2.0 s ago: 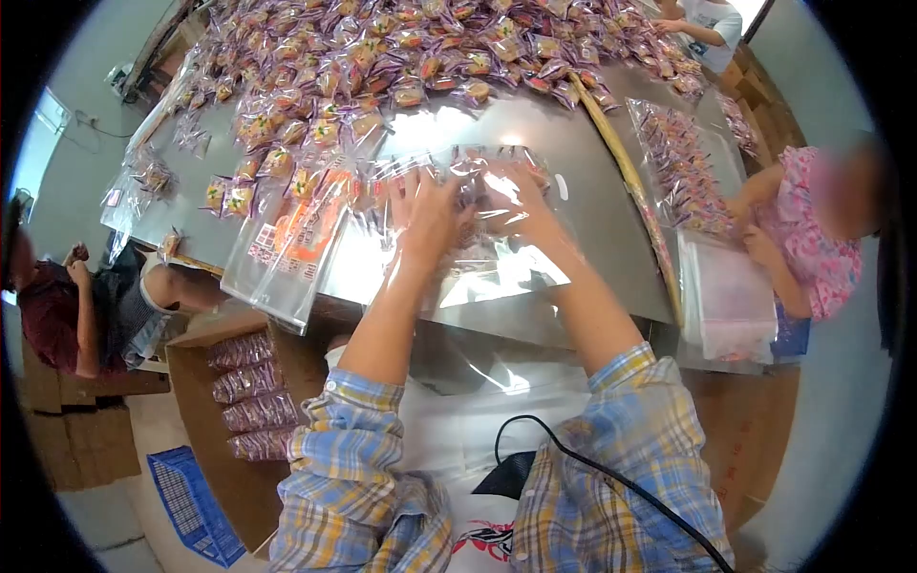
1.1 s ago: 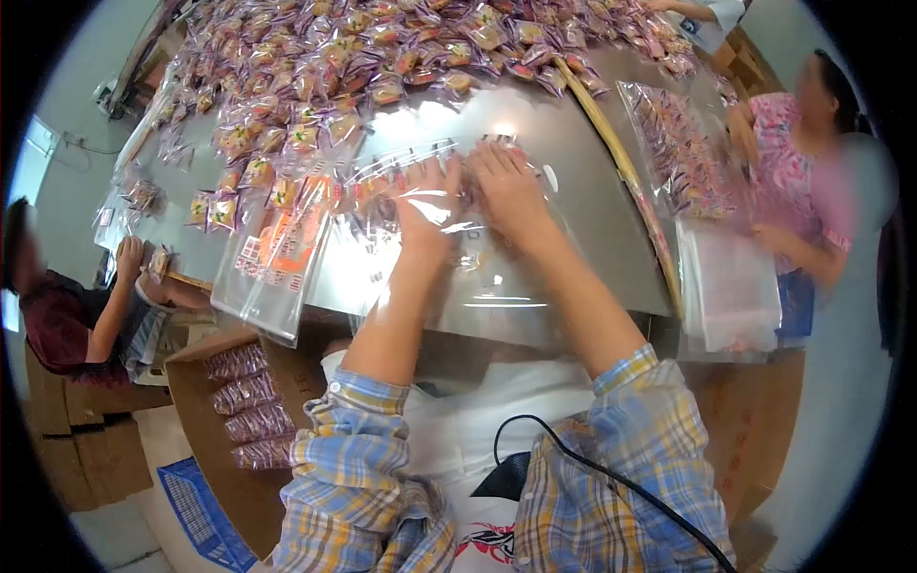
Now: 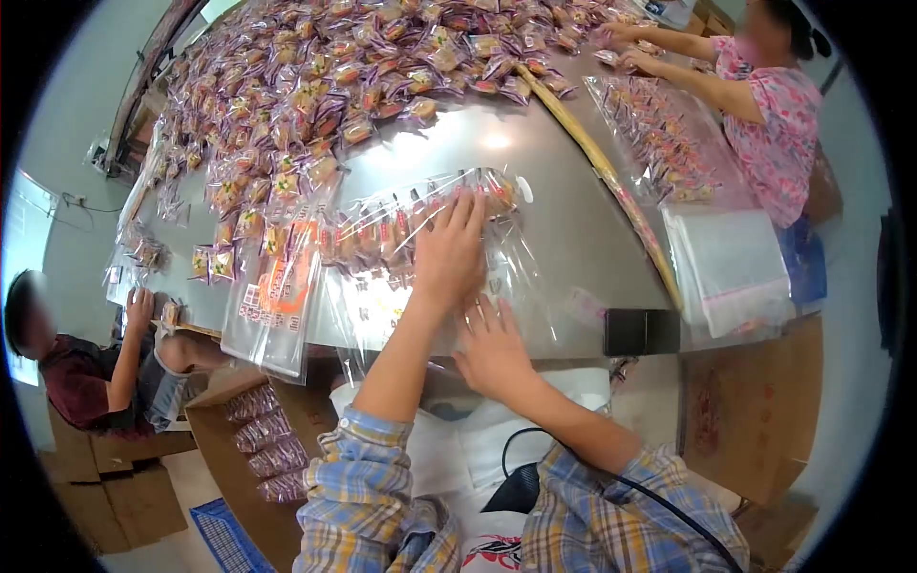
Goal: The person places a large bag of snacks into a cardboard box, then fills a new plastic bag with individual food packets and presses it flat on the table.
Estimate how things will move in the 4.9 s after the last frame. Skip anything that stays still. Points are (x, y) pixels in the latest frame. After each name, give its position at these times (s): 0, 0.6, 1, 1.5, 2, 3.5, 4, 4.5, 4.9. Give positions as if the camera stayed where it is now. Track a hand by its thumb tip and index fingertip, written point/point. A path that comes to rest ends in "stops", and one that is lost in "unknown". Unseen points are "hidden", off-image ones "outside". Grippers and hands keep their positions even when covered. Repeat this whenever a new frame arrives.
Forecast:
clear plastic bag with a row of snacks: (427, 269) (422, 262) (425, 268) (418, 273) (429, 265) (429, 252) (428, 247) (426, 244) (431, 240)
left hand: (475, 239)/(478, 196) (463, 214)/(465, 185) (483, 219)/(470, 176) (441, 246)/(424, 203) (416, 221)/(415, 196) (383, 218)/(373, 190) (385, 207)/(377, 176) (393, 213)/(380, 181) (387, 211)/(384, 184)
right hand: (457, 354)/(462, 310) (455, 361)/(455, 318) (522, 289)/(523, 263) (466, 288)/(461, 246) (476, 198)/(479, 174) (426, 218)/(410, 191) (430, 195)/(420, 177) (411, 206)/(406, 183) (416, 196)/(406, 180)

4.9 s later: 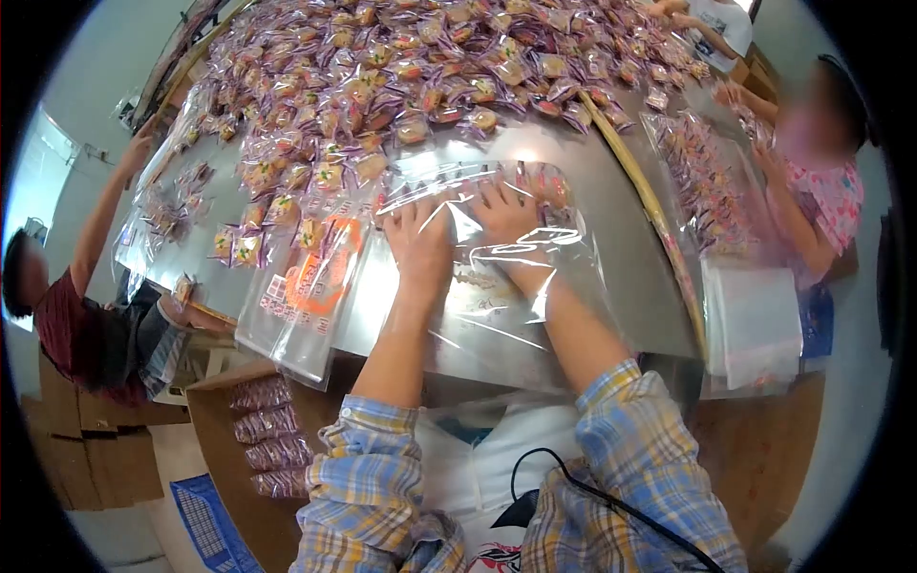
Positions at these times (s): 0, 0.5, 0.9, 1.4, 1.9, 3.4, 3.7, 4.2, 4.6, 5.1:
left hand: (442, 224)/(443, 195) (472, 303)/(458, 266) (478, 313)/(456, 283) (476, 321)/(450, 292) (480, 317)/(453, 285) (482, 320)/(453, 289) (481, 312)/(453, 283) (468, 247)/(461, 203) (463, 228)/(466, 192) (470, 225)/(455, 183)
right hand: (473, 213)/(466, 195) (449, 231)/(443, 198) (440, 226)/(426, 199) (412, 241)/(405, 212) (417, 218)/(409, 198) (386, 236)/(389, 207) (479, 237)/(484, 190) (496, 234)/(494, 200) (486, 223)/(487, 192) (484, 227)/(486, 178)

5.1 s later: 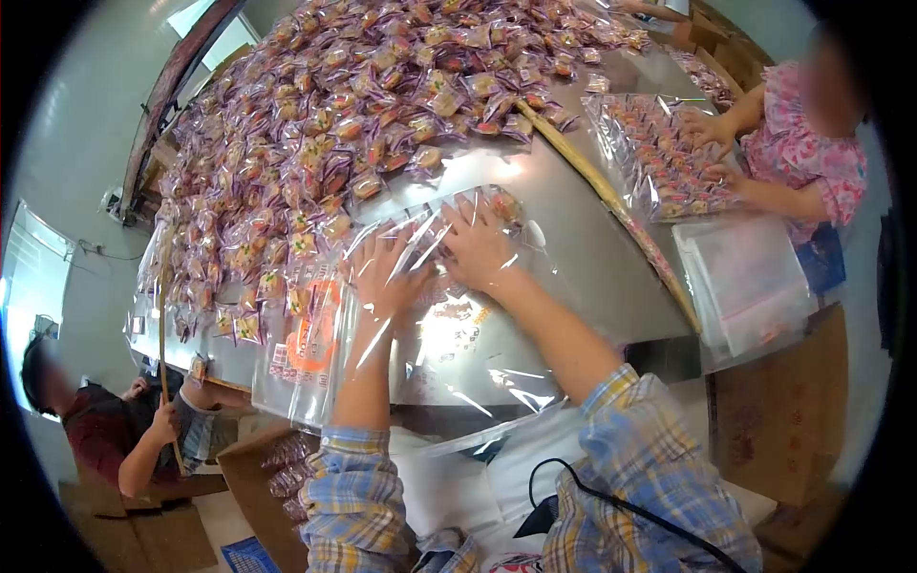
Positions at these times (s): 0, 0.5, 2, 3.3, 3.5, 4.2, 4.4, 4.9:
clear plastic bag with a row of snacks: (447, 294) (445, 294) (452, 334) (439, 332) (428, 336) (440, 336) stops
bunch of purple-edged snack packets: hidden hidden hidden hidden (408, 141) (394, 145) (401, 149) (447, 168)
left hand: (429, 264)/(407, 229) (407, 262)/(391, 227) (490, 310)/(486, 266) (464, 379)/(451, 340) (460, 389)/(442, 347) (459, 386)/(441, 350) (460, 389)/(444, 357) (447, 466)/(447, 454)
right hand: (443, 263)/(433, 218) (434, 250)/(427, 216) (471, 416)/(467, 385) (406, 184)/(420, 131) (382, 188)/(394, 122) (384, 165)/(382, 143) (393, 168)/(392, 155) (432, 161)/(442, 149)

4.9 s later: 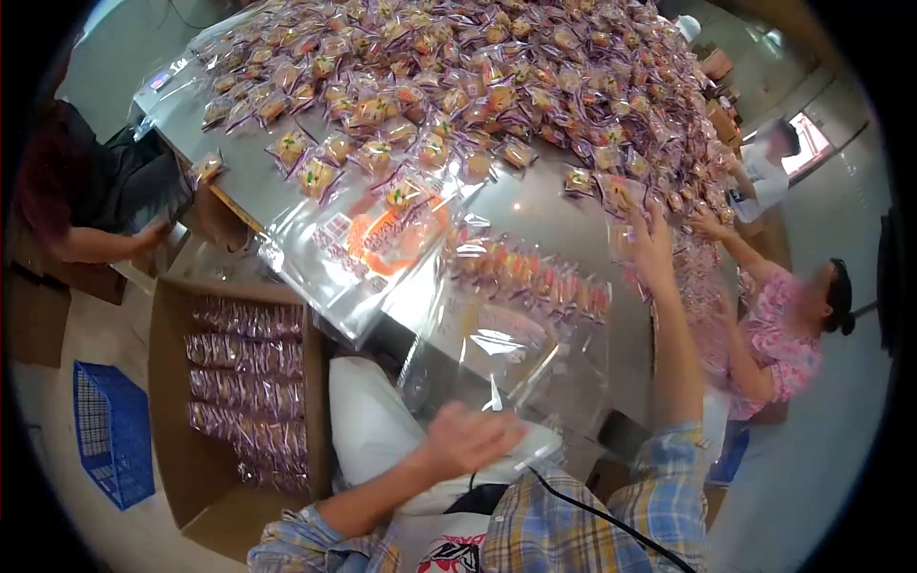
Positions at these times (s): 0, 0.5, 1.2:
clear plastic bag with a row of snacks: (513, 322) (532, 323) (552, 347)
bunch of purple-edged snack packets: (626, 218) (682, 358) (614, 407)
left hand: (496, 438)/(519, 428) (568, 348)/(570, 339) (600, 365)/(608, 339)
right hand: (636, 211)/(637, 206) (700, 350)/(697, 325) (625, 401)/(620, 380)

